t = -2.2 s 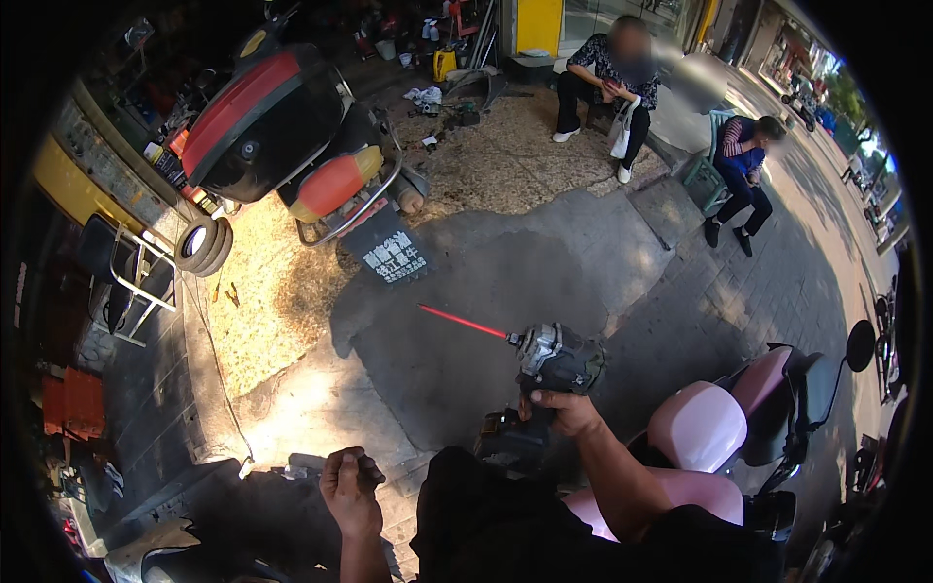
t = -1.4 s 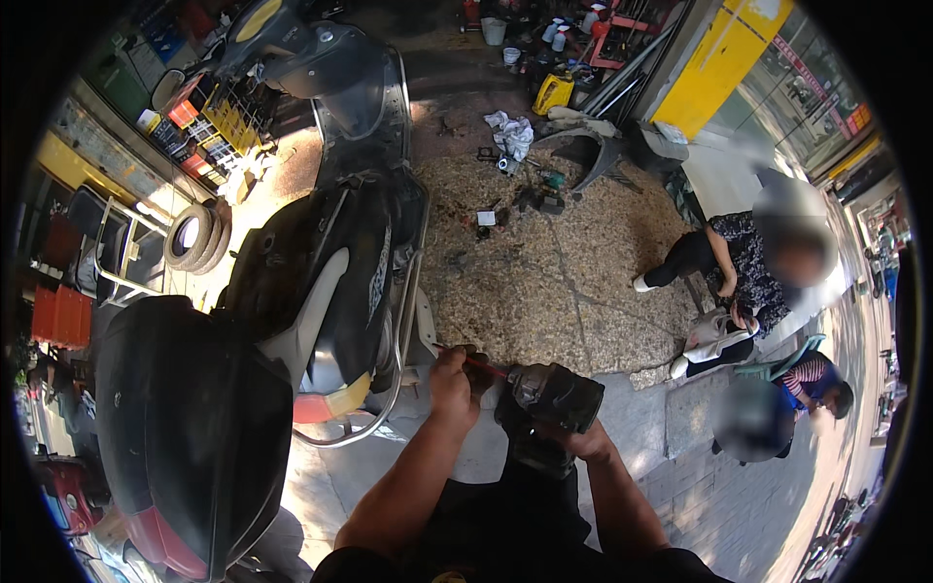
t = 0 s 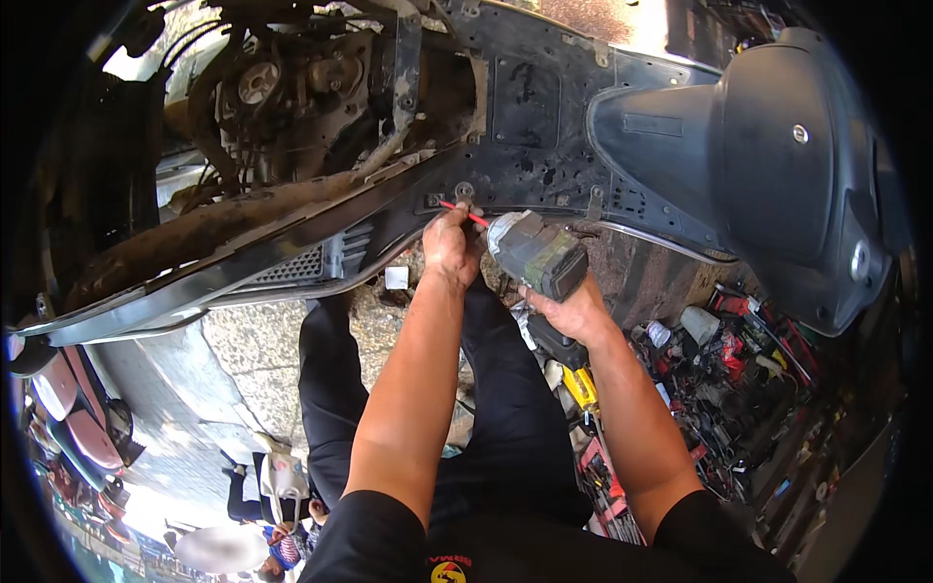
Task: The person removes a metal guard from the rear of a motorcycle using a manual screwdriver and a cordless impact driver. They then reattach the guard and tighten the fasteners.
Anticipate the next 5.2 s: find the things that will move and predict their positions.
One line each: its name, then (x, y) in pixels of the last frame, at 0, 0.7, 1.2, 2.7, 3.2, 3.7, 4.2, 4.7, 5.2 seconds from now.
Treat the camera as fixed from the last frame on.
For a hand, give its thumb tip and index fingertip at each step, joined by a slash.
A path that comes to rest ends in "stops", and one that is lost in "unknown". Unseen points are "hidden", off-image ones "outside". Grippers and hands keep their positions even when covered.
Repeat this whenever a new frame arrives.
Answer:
cordless impact driver with red bit: (536, 255) (535, 252) (523, 245) (631, 268) (631, 261) (633, 264) (633, 253) (625, 301) (460, 414)
left hand: (459, 201)/(466, 202) (456, 206)/(463, 200) (450, 205)/(455, 197) (580, 214)/(586, 215) (576, 211)/(581, 213) (578, 212)/(583, 214) (574, 202)/(579, 204) (548, 234)/(552, 236) (449, 310)/(452, 316)
right hand: (523, 294)/(525, 265) (529, 284)/(527, 257) (539, 270)/(534, 234) (618, 296)/(622, 278) (617, 291)/(620, 270) (618, 292)/(620, 273) (639, 271)/(638, 241) (606, 327)/(612, 303) (437, 426)/(429, 401)

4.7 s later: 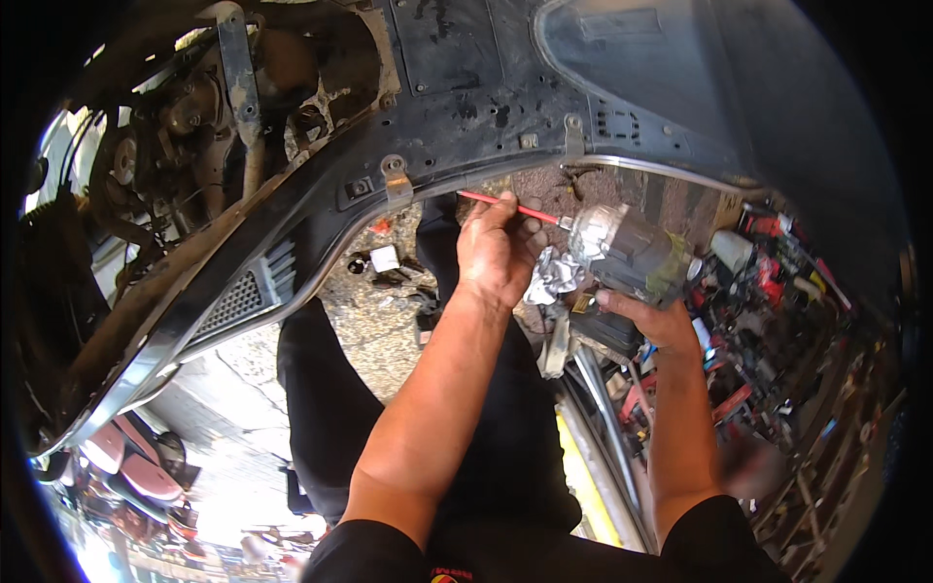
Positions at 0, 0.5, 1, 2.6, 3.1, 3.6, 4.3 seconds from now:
cordless impact driver with red bit: (624, 259) (436, 422) (372, 342) (376, 261) (384, 273) (370, 372) (272, 496)
left hand: (506, 192)/(512, 193) (387, 321)/(392, 326) (365, 268)/(368, 258) (361, 189)/(360, 168) (382, 215)/(384, 207) (347, 396)/(351, 384) (163, 483)/(160, 469)
right hand: (602, 298)/(607, 263) (409, 441)/(399, 414) (352, 351)/(347, 337) (359, 269)/(355, 260) (364, 280)/(366, 267) (339, 385)/(358, 364) (270, 516)/(271, 488)

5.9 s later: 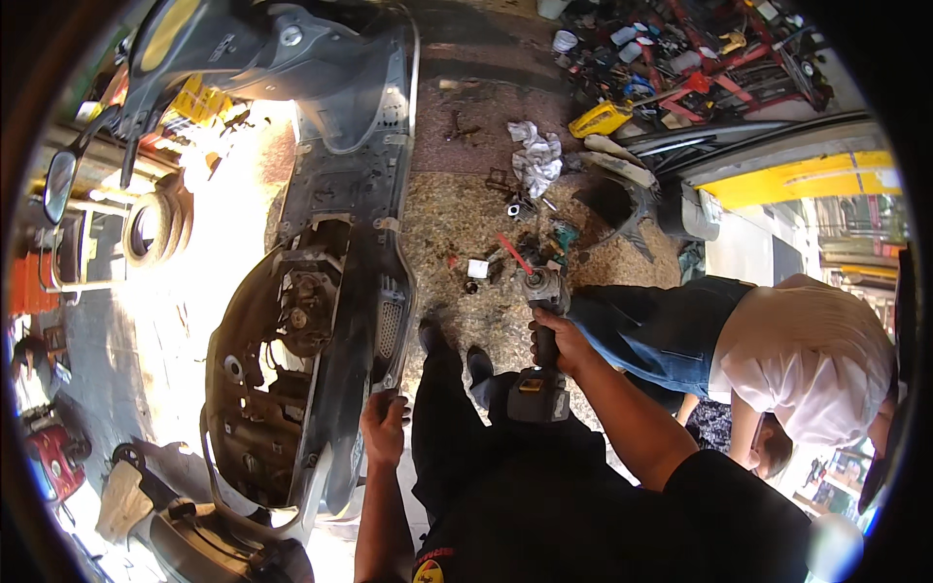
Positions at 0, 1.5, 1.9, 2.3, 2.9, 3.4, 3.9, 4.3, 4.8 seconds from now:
cordless impact driver with red bit: (545, 303) (646, 204) (618, 237) (600, 254) (602, 266) (598, 266) (608, 253) (603, 258) (549, 296)
long dark side panel with peeling beige inner face: (618, 166) (618, 166) (618, 166) (618, 166) (608, 169) (611, 171) (630, 178) (636, 184) (581, 211)
long dark side panel with plain beige inner face: (615, 149) (615, 149) (615, 149) (615, 149) (604, 148) (607, 148) (625, 149) (632, 150) (582, 173)
short curved plastic trim piece: hidden hidden hidden hidden hidden hidden hidden (683, 237) (622, 278)
dark gray work glove: hidden hidden (564, 164) (564, 164) (564, 164) (567, 162) (588, 158) (590, 149) (520, 154)
left hand: (399, 401)/(398, 394) (631, 263)/(615, 251) (628, 275)/(613, 268) (628, 269)/(618, 267) (639, 266)/(628, 263) (637, 267)/(620, 265) (645, 260)/(632, 258) (635, 277)/(622, 280) (581, 320)/(566, 325)
right hand: (532, 310)/(530, 325) (612, 254)/(602, 246) (650, 211)/(650, 210) (639, 179)/(639, 170) (636, 177)/(632, 172) (639, 177)/(635, 175) (663, 187)/(658, 184) (674, 202)/(665, 198) (621, 239)/(610, 238)

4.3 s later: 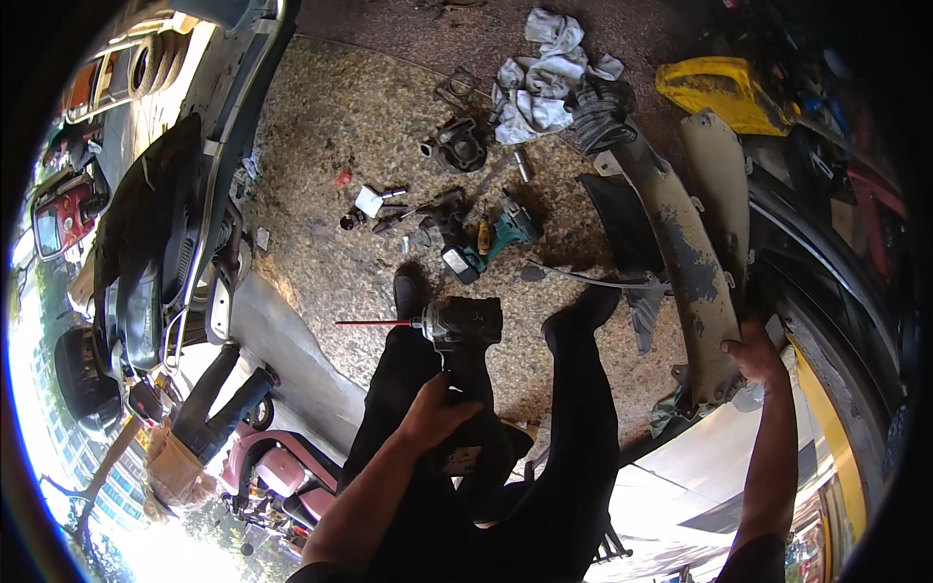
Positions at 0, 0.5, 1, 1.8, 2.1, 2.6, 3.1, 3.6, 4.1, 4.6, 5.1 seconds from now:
cordless impact driver with red bit: (464, 332) (339, 323) (317, 317) (319, 283) (325, 280) (326, 286) (302, 293) (313, 322) stops
long dark side panel with peeling beige inner face: (685, 255) (412, 242) (310, 266) (301, 228) (297, 191) (310, 188) (300, 207) (271, 272) (265, 285) (286, 291) (242, 333)
long dark side panel with plain beige inner face: (722, 189) (406, 166) (291, 222) (298, 203) (301, 172) (322, 173) (316, 203) stops
short curved plastic trim piece: (671, 408) (458, 387) (364, 353) (348, 274) (342, 220) (337, 216) (348, 188) stops
dark gray work glove: (604, 114) (323, 78) (253, 141) (271, 153) (283, 133) (302, 104) (286, 118) (268, 152) (296, 138) (376, 291) hidden
left hand: (477, 405)/(469, 384) (333, 387)/(335, 370) (312, 359)/(319, 351) (316, 313)/(318, 307) (324, 311)/(323, 303) (330, 313)/(327, 309) (298, 291)/(302, 289) (291, 270)/(296, 261) (272, 299)/(274, 291) (271, 313)/(273, 309) (257, 325)/(263, 303)
right hand: (724, 345)/(720, 320) (501, 337)/(497, 314) (379, 315)/(386, 301) (348, 245)/(358, 238) (341, 197)/(345, 194) (343, 197)/(353, 190) (338, 211)/(348, 202) (300, 286)/(309, 288) (279, 200)/(266, 173) (436, 277)/(446, 265) (273, 290)/(241, 282)

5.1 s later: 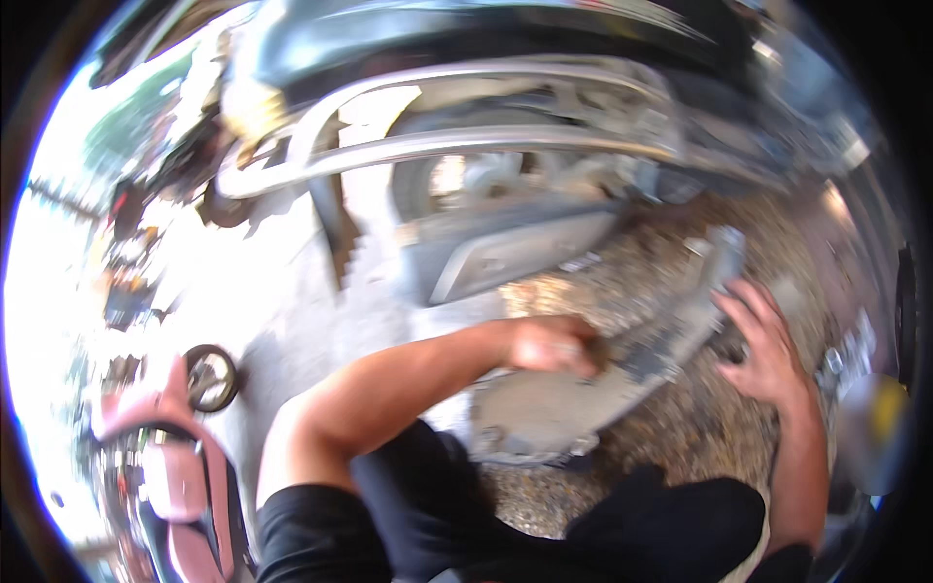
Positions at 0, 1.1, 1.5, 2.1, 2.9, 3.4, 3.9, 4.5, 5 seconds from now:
long dark side panel with peeling beige inner face: (620, 372) (535, 252) (636, 347) (666, 403) (692, 366) stops
short curved plastic trim piece: (724, 318) (724, 318) (724, 318) (724, 318) (709, 329) (721, 274) (694, 258) stops
left hand: (590, 376)/(589, 345) (510, 306)/(534, 283) (543, 333)/(550, 309) (554, 336)/(557, 322) (540, 335)/(538, 324) (525, 341)/(525, 329) (501, 349)/(504, 332) (514, 347)/(512, 335) (530, 350)/(528, 339)
right hand: (725, 364)/(719, 296) (663, 337)/(668, 320) (669, 409)/(672, 404) (682, 428)/(693, 439) (713, 314)/(717, 331) (699, 295)/(701, 301) (698, 288)/(703, 290) (731, 317)/(748, 299) (740, 315)/(742, 309)

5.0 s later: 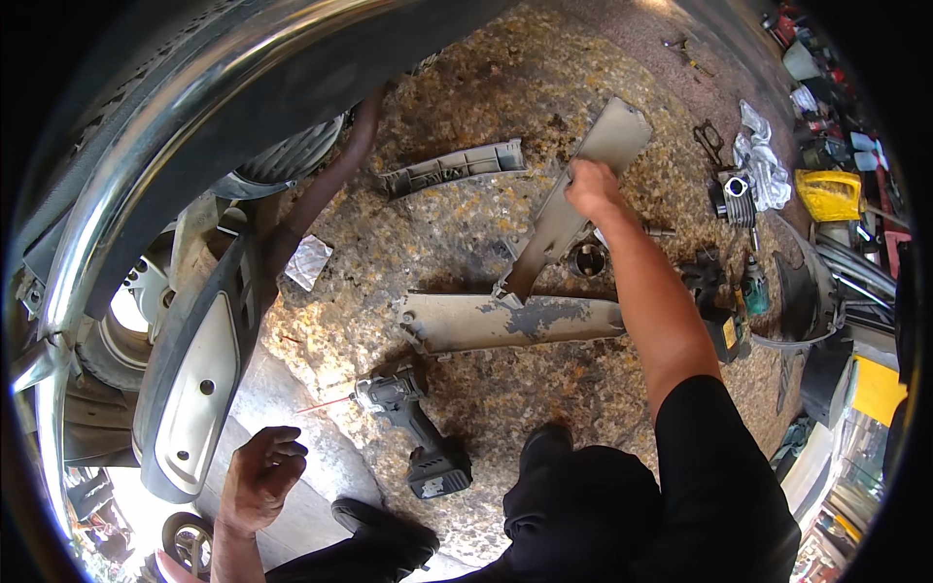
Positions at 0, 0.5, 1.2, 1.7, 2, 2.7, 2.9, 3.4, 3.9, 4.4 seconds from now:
long dark side panel with plain beige inner face: (573, 197) (575, 200) hidden (156, 579) (125, 419) hidden hidden hidden hidden hidden
left hand: (299, 463)/(296, 439) (294, 465)/(289, 437) (219, 502)/(155, 382) (97, 478)/(104, 469) (69, 493)/(59, 449) (56, 475)/(45, 439) (55, 476)/(43, 449) unknown
right hand: (574, 186)/(574, 176) (535, 232)/(523, 206) (296, 422)/(316, 390) (116, 446)/(131, 418) (164, 526)/(164, 510) (233, 275)/(218, 269) (201, 283)/(197, 277) (141, 303)/(134, 255) (148, 290)/(132, 246) (113, 312)/(103, 271)

